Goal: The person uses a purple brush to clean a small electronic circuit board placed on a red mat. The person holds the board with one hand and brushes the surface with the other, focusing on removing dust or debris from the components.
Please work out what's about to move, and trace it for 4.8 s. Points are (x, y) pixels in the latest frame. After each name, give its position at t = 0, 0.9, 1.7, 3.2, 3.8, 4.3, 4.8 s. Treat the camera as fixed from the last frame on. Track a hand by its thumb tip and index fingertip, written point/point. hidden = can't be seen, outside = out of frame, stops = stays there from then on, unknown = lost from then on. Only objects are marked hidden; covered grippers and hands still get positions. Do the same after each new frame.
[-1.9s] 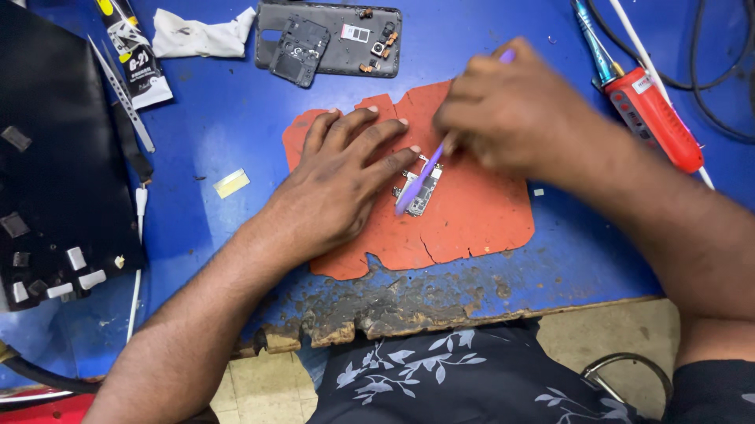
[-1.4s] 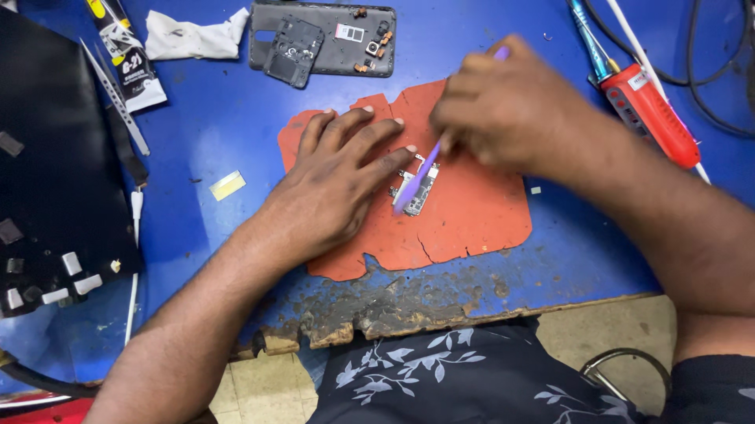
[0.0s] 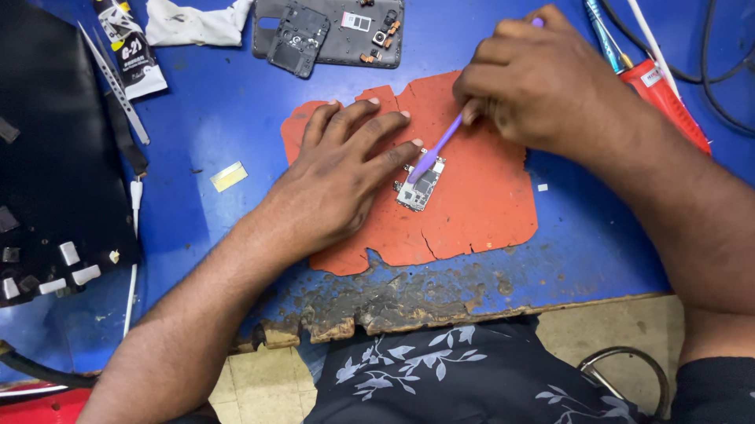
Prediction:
purple brush: (442, 141) (438, 159) (438, 153) (452, 148) (434, 162) (434, 158) (440, 156)
right hand: (465, 121)/(463, 111) (468, 139)/(460, 126) (480, 124)/(463, 117) (473, 123)/(470, 113) (481, 140)/(468, 125) (471, 136)/(461, 125) (474, 135)/(460, 124)

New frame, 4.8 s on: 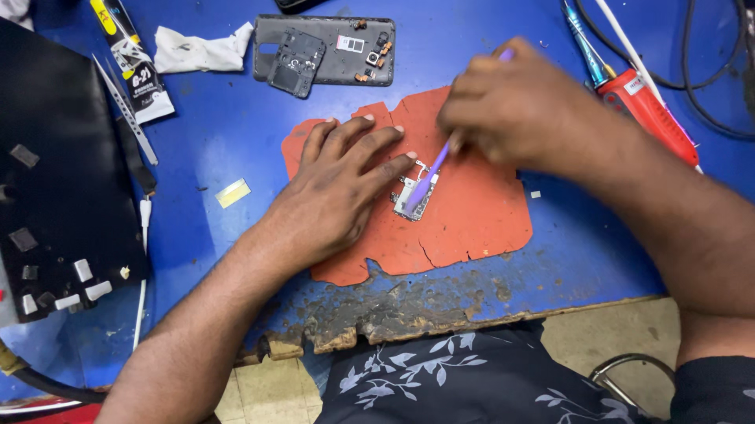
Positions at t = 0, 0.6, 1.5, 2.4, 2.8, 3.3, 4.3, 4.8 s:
purple brush: (435, 166) (427, 185) (442, 152) (437, 163) (444, 149) (426, 188) (429, 180) (437, 163)
right hand: (467, 145)/(453, 135) (456, 153)/(455, 146) (463, 128)/(455, 120) (474, 141)/(458, 137) (460, 131)/(457, 121) (464, 153)/(460, 145) (468, 150)/(458, 139) (469, 146)/(458, 139)

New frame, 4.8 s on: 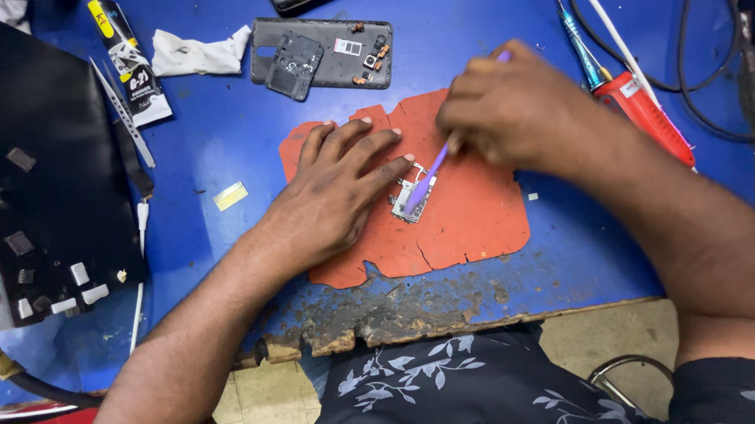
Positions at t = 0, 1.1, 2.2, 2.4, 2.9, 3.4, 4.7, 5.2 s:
purple brush: (435, 166) (441, 154) (435, 163) (434, 169) (434, 164) (432, 173) (429, 185) (439, 158)
right hand: (467, 149)/(456, 142) (460, 134)/(462, 126) (468, 141)/(453, 137) (464, 150)/(454, 139) (467, 144)/(457, 133) (473, 151)/(460, 139) (462, 151)/(455, 143) (472, 137)/(456, 127)

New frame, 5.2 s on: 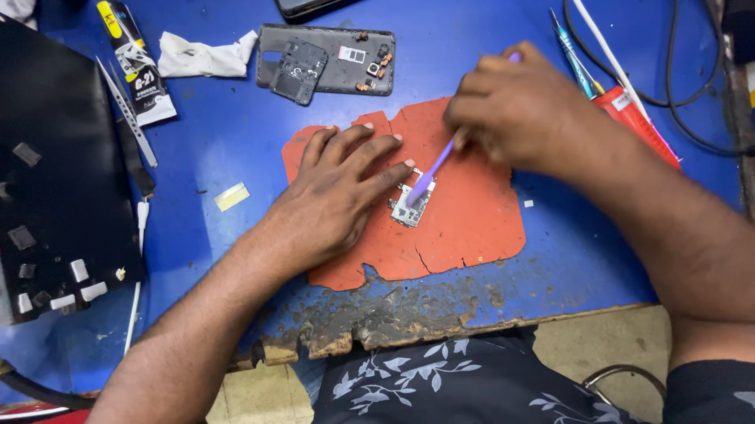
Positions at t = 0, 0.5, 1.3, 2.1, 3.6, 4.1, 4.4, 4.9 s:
purple brush: (438, 164) (432, 182) (439, 161) (425, 192) (442, 153) (425, 190) (423, 191) (440, 159)
right hand: (470, 144)/(455, 134) (471, 158)/(466, 144) (454, 145)/(456, 134) (457, 159)/(460, 153) (461, 134)/(462, 124) (459, 153)/(460, 149) (460, 157)/(454, 149) (457, 143)/(453, 132)

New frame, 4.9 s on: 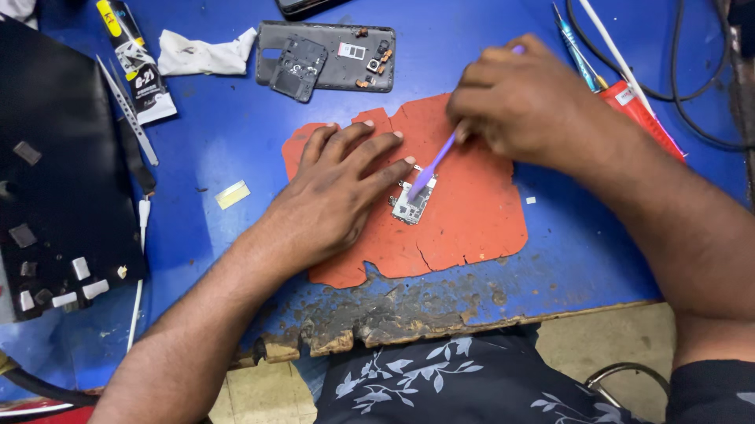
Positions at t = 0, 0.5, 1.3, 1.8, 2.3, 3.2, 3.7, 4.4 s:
purple brush: (440, 157) (423, 186) (430, 175) (433, 159) (428, 182) (425, 182) (434, 165) (440, 155)
right hand: (457, 140)/(453, 129) (463, 153)/(460, 142) (471, 156)/(461, 143) (459, 139)/(451, 133) (468, 156)/(462, 144) (469, 149)/(462, 139) (469, 154)/(457, 143) (459, 144)/(452, 138)

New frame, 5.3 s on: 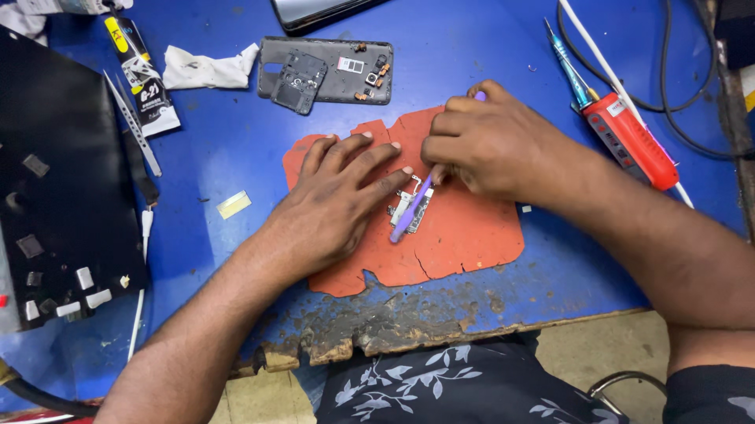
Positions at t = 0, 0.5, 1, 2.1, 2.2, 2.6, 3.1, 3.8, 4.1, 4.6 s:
purple brush: (419, 197) (441, 158) (420, 197) (434, 170) (433, 167) (424, 182) (429, 178) (435, 168) (426, 185) (429, 173)
right hand: (461, 165)/(459, 156) (456, 143)/(458, 135) (453, 165)/(455, 159) (462, 154)/(455, 149) (451, 151)/(451, 143) (467, 160)/(459, 149) (459, 162)/(454, 155) (455, 151)/(452, 148) (464, 166)/(456, 155) (458, 157)/(450, 151)

